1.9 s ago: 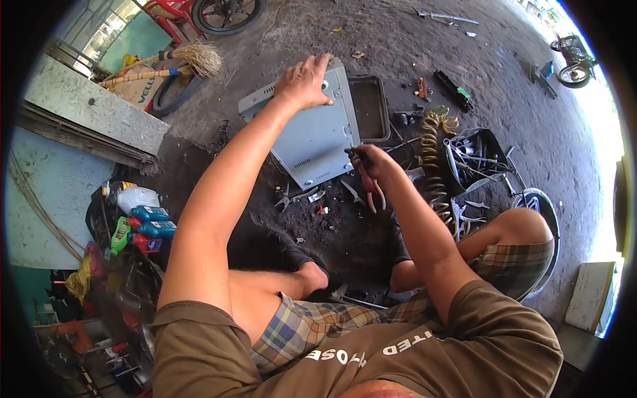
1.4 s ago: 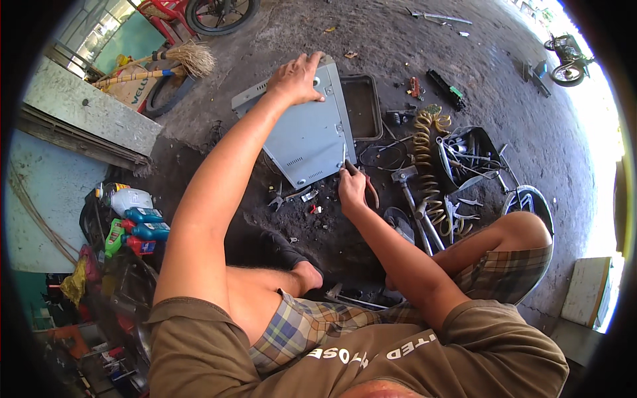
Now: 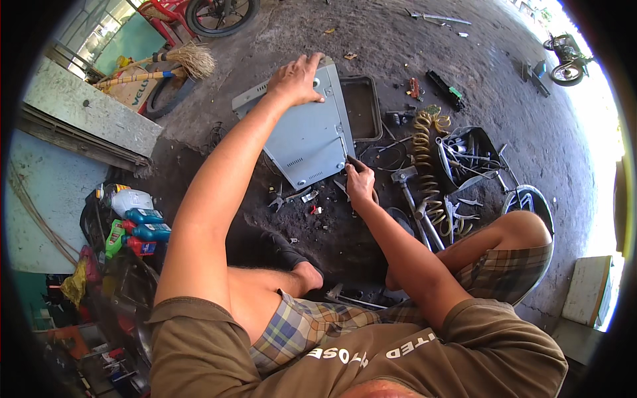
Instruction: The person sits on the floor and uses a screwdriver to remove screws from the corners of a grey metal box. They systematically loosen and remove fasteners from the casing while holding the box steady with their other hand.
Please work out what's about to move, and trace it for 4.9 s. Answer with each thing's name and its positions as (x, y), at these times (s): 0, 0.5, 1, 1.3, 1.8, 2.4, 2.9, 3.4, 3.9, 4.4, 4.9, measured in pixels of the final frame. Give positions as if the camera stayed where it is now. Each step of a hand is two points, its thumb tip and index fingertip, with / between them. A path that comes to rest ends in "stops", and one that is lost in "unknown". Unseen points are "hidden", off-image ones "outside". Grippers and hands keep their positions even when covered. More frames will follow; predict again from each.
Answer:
left hand: (321, 99)/(319, 57) (320, 98)/(319, 56) (320, 98)/(318, 55) (321, 99)/(319, 56) (319, 97)/(318, 55) (320, 99)/(318, 55) (312, 94)/(313, 54) (282, 105)/(276, 66) stops
right hand: (347, 164)/(348, 158) (355, 161)/(348, 163) (356, 157)/(353, 155) (353, 158)/(353, 156) (361, 156)/(358, 158) (352, 154)/(352, 156) (356, 167)/(362, 163) (354, 175)/(360, 174) (356, 173)/(361, 172) (356, 174)/(361, 172) (357, 168)/(355, 171)

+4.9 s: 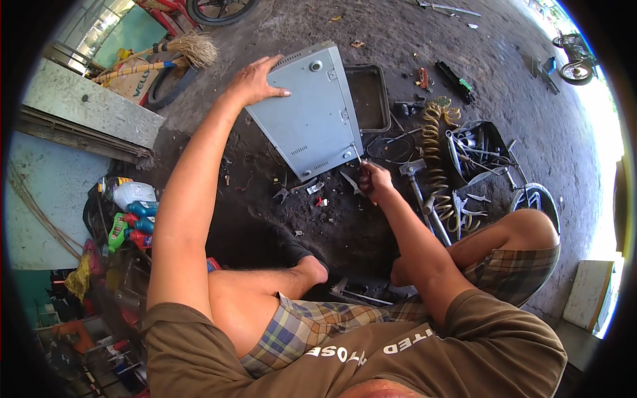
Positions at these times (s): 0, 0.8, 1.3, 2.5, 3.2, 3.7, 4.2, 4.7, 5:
red-handled screwdriver: (363, 169) (365, 163) (365, 165) (366, 164) (366, 165) (364, 170) (372, 166) (373, 179) (374, 176)
right hand: (363, 160)/(361, 163) (364, 159)/(368, 159) (368, 158)/(364, 165) (364, 162)/(368, 164) (365, 159)/(368, 161) (363, 163)/(367, 166) (364, 163)/(375, 168) (352, 157)/(360, 161) (351, 151)/(360, 155)

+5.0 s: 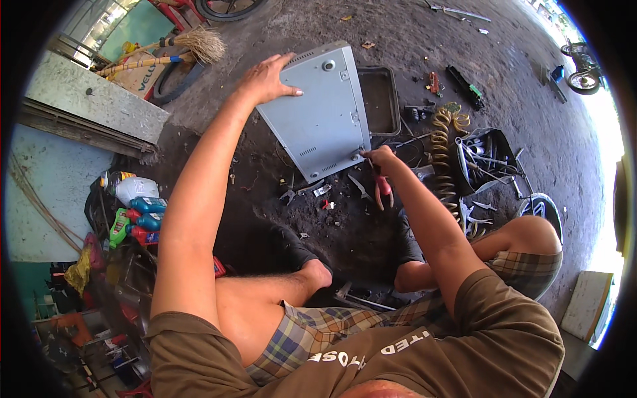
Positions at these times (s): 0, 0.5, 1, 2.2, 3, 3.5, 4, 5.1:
red-handled screwdriver: (381, 180) (377, 183) (376, 184) (351, 180) (349, 181) (353, 181) (368, 185) (290, 136)
left hand: (300, 94)/(290, 52) (300, 94)/(290, 52) (302, 95)/(292, 53) (301, 93)/(291, 51) (300, 92)/(290, 51) (301, 92)/(290, 50) (301, 93)/(291, 51) (276, 113)/(274, 69)
right hand: (359, 154)/(368, 158) (353, 150)/(360, 154) (363, 146)/(364, 152) (359, 146)/(360, 148) (362, 146)/(362, 149) (361, 145)/(362, 148) (371, 148)/(373, 153) (290, 144)/(293, 128)

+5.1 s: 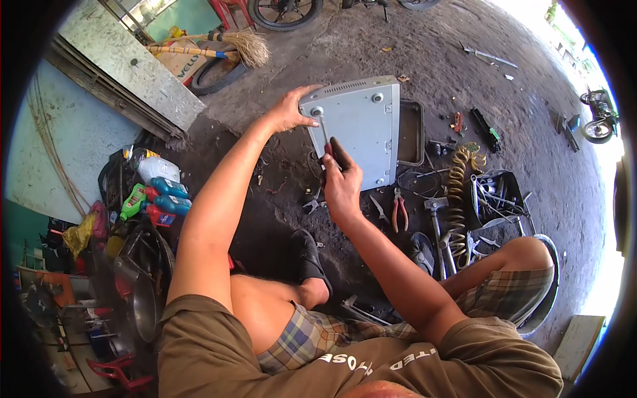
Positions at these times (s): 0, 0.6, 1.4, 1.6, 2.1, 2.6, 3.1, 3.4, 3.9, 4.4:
red-handled screwdriver: (328, 149) (317, 157) (319, 158) (321, 162) (332, 157) (328, 160) (329, 169) (326, 169) (322, 161) (326, 158)
left hand: (317, 127)/(322, 87) (325, 132)/(320, 98) (326, 132)/(319, 99) (326, 134)/(321, 101) (328, 131)/(322, 98) (330, 132)/(323, 97) stops
right hand: (328, 156)/(332, 143) (317, 164)/(317, 150) (317, 160)/(319, 141) (319, 162)/(322, 144) (325, 155)/(325, 146) (329, 148)/(321, 156) (322, 145)/(316, 154) (322, 151)/(316, 147) (319, 161)/(319, 151) (322, 159)/(323, 147)

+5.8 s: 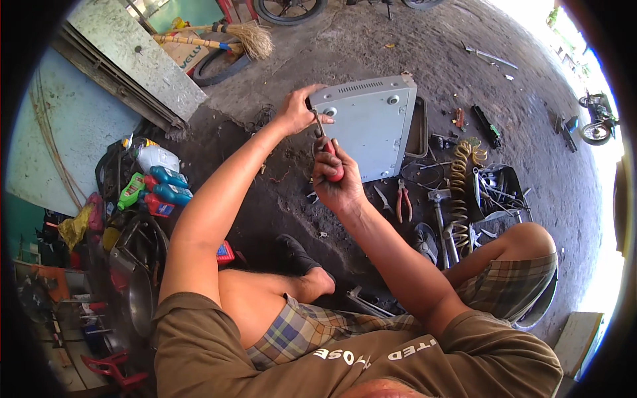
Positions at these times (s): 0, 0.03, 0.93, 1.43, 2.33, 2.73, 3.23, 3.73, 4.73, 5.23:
right hand: (337, 139)/(329, 140) (335, 139)/(327, 141) (322, 140)/(322, 137) (331, 143)/(327, 143) (339, 143)/(325, 138) (336, 142)/(327, 137) (335, 135)/(336, 123) (326, 146)/(322, 141) (333, 141)/(327, 142) (338, 141)/(325, 134)

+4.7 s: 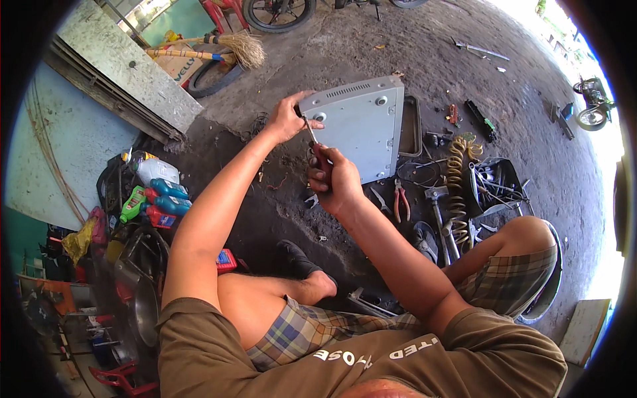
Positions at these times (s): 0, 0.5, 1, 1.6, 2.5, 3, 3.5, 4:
red-handled screwdriver: (320, 154) (322, 151) (322, 151) (320, 159) (329, 158) (326, 163) stops
right hand: (324, 149)/(318, 150) (329, 149)/(315, 143) (320, 151)/(321, 145) (325, 146)/(315, 152) (313, 133)/(313, 136) (312, 126)/(308, 130) (308, 121)/(306, 123) (307, 118)/(306, 120)

